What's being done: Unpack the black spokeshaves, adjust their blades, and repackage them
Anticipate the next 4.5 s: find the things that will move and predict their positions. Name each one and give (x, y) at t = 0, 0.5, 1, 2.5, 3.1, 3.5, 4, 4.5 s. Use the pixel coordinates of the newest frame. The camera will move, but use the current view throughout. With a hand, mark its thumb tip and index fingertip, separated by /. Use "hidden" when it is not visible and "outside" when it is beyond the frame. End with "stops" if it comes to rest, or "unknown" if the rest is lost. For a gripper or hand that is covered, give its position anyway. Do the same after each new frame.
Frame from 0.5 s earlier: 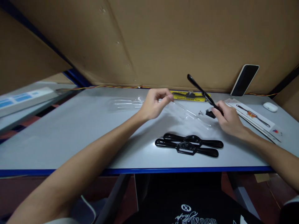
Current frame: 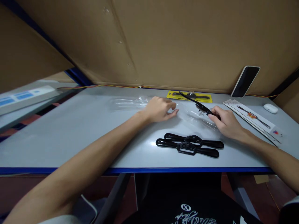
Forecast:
black spokeshave with blade: (202, 108) (198, 116) (197, 118) (193, 121) (194, 121) (193, 121) (193, 120) hidden
clear plastic blister shell: (196, 118) (197, 121) (197, 123) (194, 125) (194, 125) (194, 125) (194, 125) hidden
printed white and yellow backing card: (253, 116) (253, 116) (253, 116) hidden (251, 120) (247, 119) (234, 92) (192, 119)
left hand: (178, 110)/(171, 111) (183, 115)/(187, 106) (188, 124)/(190, 112) (189, 127)/(191, 114) (189, 128)/(191, 114) (190, 128)/(191, 113) (189, 124)/(193, 111) (191, 130)/(207, 116)
right hand: (209, 115)/(215, 118) (206, 121)/(212, 122) (205, 122)/(211, 123) (224, 106)/(222, 105) (233, 109)/(235, 109) (229, 111)/(232, 107) (237, 95)/(233, 93) (208, 130)/(201, 123)

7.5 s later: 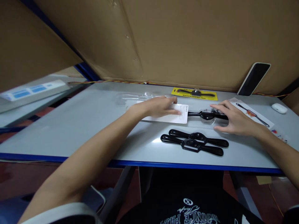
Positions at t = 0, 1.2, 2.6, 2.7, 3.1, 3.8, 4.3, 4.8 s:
black spokeshave with blade: (207, 115) (204, 117) (208, 117) (208, 118) (211, 119) (210, 116) (212, 115) (218, 118)
clear plastic blister shell: (207, 120) (205, 123) (210, 124) (210, 124) (212, 125) (211, 122) (213, 120) (219, 124)
printed white and yellow backing card: (159, 115) (166, 117) (174, 117) (175, 117) (178, 118) (176, 114) (178, 113) (183, 116)
left hand: (180, 113)/(173, 107) (189, 110)/(180, 112) (185, 107)/(176, 114) (186, 107)/(177, 113) (189, 107)/(180, 114) (183, 108)/(170, 113) (180, 105)/(169, 111) (183, 104)/(174, 113)
right hand: (215, 126)/(208, 106) (210, 127)/(204, 110) (211, 127)/(205, 110) (210, 127)/(205, 110) (208, 128)/(204, 110) (216, 127)/(212, 108) (216, 126)/(212, 108) (213, 127)/(210, 111)

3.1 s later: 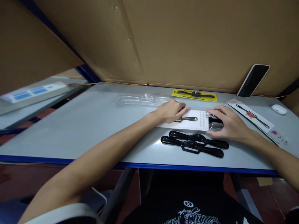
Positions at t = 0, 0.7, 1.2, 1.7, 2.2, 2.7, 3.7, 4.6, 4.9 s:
black spokeshave with blade: (211, 120) (210, 117) (212, 116) (218, 119) (219, 119) hidden hidden hidden hidden
clear plastic blister shell: (212, 126) (211, 123) (213, 122) (219, 125) (220, 126) (220, 124) hidden hidden hidden
printed white and yellow backing card: (178, 119) (176, 116) (178, 115) (183, 118) (185, 116) (185, 115) (189, 116) (192, 117) (192, 117)
left hand: (189, 108)/(181, 115) (183, 109)/(171, 114) (180, 106)/(170, 112) (183, 106)/(174, 114) (175, 103)/(164, 111) (176, 96)/(171, 105) (177, 96)/(173, 103) (177, 98)/(170, 105) (179, 102)/(170, 108)
right hand: (208, 129)/(204, 111) (216, 128)/(212, 109) (216, 127)/(212, 109) (213, 128)/(210, 112) (214, 129)/(212, 114) (212, 130)/(211, 113) (213, 124)/(211, 110) (212, 123)/(211, 123) (212, 123)/(211, 123)

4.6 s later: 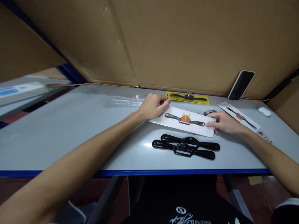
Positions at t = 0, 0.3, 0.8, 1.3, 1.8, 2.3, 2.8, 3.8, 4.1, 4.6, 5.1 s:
black spokeshave with blade: hidden hidden hidden (189, 98) (188, 101) (190, 103) (189, 105) (189, 91) stops
clear plastic blister shell: hidden hidden hidden (190, 100) (189, 103) (190, 104) (190, 106) (190, 91) hidden hidden hidden
printed white and yellow backing card: (185, 120) (184, 120) (189, 99) (188, 100) (187, 103) (188, 105) (188, 106) (188, 91) stops
clear plastic blister shell: (135, 100) (135, 100) (135, 100) (135, 100) (135, 100) (131, 100) (133, 100) (134, 98) (144, 94) (163, 115) (146, 97)
left hand: (170, 101)/(162, 108) (171, 105)/(163, 110) (154, 84)/(153, 91) (153, 88)/(150, 95) (154, 97)/(153, 96) (145, 93)/(142, 94) (147, 89)/(145, 93) (148, 88)/(146, 91) (157, 86)/(155, 90) (185, 115)/(179, 114) (157, 91)/(153, 93)
right hand: (204, 126)/(204, 126) (204, 125)/(204, 125) (211, 101)/(208, 101) (210, 106)/(202, 102) (207, 108)/(203, 103) (203, 111)/(202, 103) (201, 107)/(197, 106) (202, 89)/(198, 89) (210, 98)/(215, 103) (208, 122)/(211, 125) (207, 141)/(202, 142)

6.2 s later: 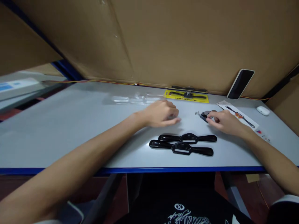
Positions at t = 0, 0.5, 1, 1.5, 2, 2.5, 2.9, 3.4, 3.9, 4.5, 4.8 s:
slotted steel blade: (213, 114) (213, 114) (210, 114) (203, 119) (193, 130) (194, 132) (194, 132) (194, 132) (194, 132) hidden hidden
black cap iron: (204, 118) (204, 118) (204, 118) (204, 118) (204, 118) (204, 118) (201, 122) (204, 126) (197, 124) (194, 132) (192, 131)
left hand: (179, 119)/(173, 119) (186, 132)/(178, 131) (186, 131)/(179, 132) (186, 123)/(174, 127) (187, 125)/(179, 129) (187, 125)/(179, 129) (191, 129)/(180, 131) (190, 131)/(181, 131) (190, 131)/(190, 131) (190, 129)/(189, 132) (190, 134)/(189, 132)
right hand: (209, 120)/(208, 123) (210, 116)/(207, 114) (208, 118)/(209, 114) (202, 120)/(206, 120) (196, 128)/(193, 128) (204, 118)/(202, 119) (201, 124)/(199, 122) (205, 129)/(204, 127) (201, 126)/(199, 122) (194, 134)/(193, 132) (193, 133)/(197, 135)

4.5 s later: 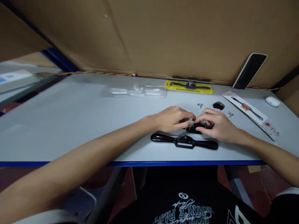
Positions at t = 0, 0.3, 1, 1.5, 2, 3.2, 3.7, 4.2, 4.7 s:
small silver screw: (200, 105) (200, 105) (201, 106) (202, 110) (205, 115) (199, 118) (200, 119) (198, 115) (200, 118)
left hand: (192, 122)/(191, 125) (193, 127)/(191, 125) (192, 127)/(192, 124) (193, 127)/(192, 123) (192, 127)/(192, 123) (192, 124)/(189, 123) (192, 123)/(191, 122) (192, 124)/(191, 121) (191, 122)/(197, 120)
right hand: (197, 127)/(195, 125) (196, 126)/(199, 128) (206, 112)/(196, 110) (204, 113)/(202, 116) (206, 116)/(202, 117) (205, 117)/(196, 119) (203, 118)/(197, 121) (204, 117)/(195, 117) (205, 118)/(198, 120)

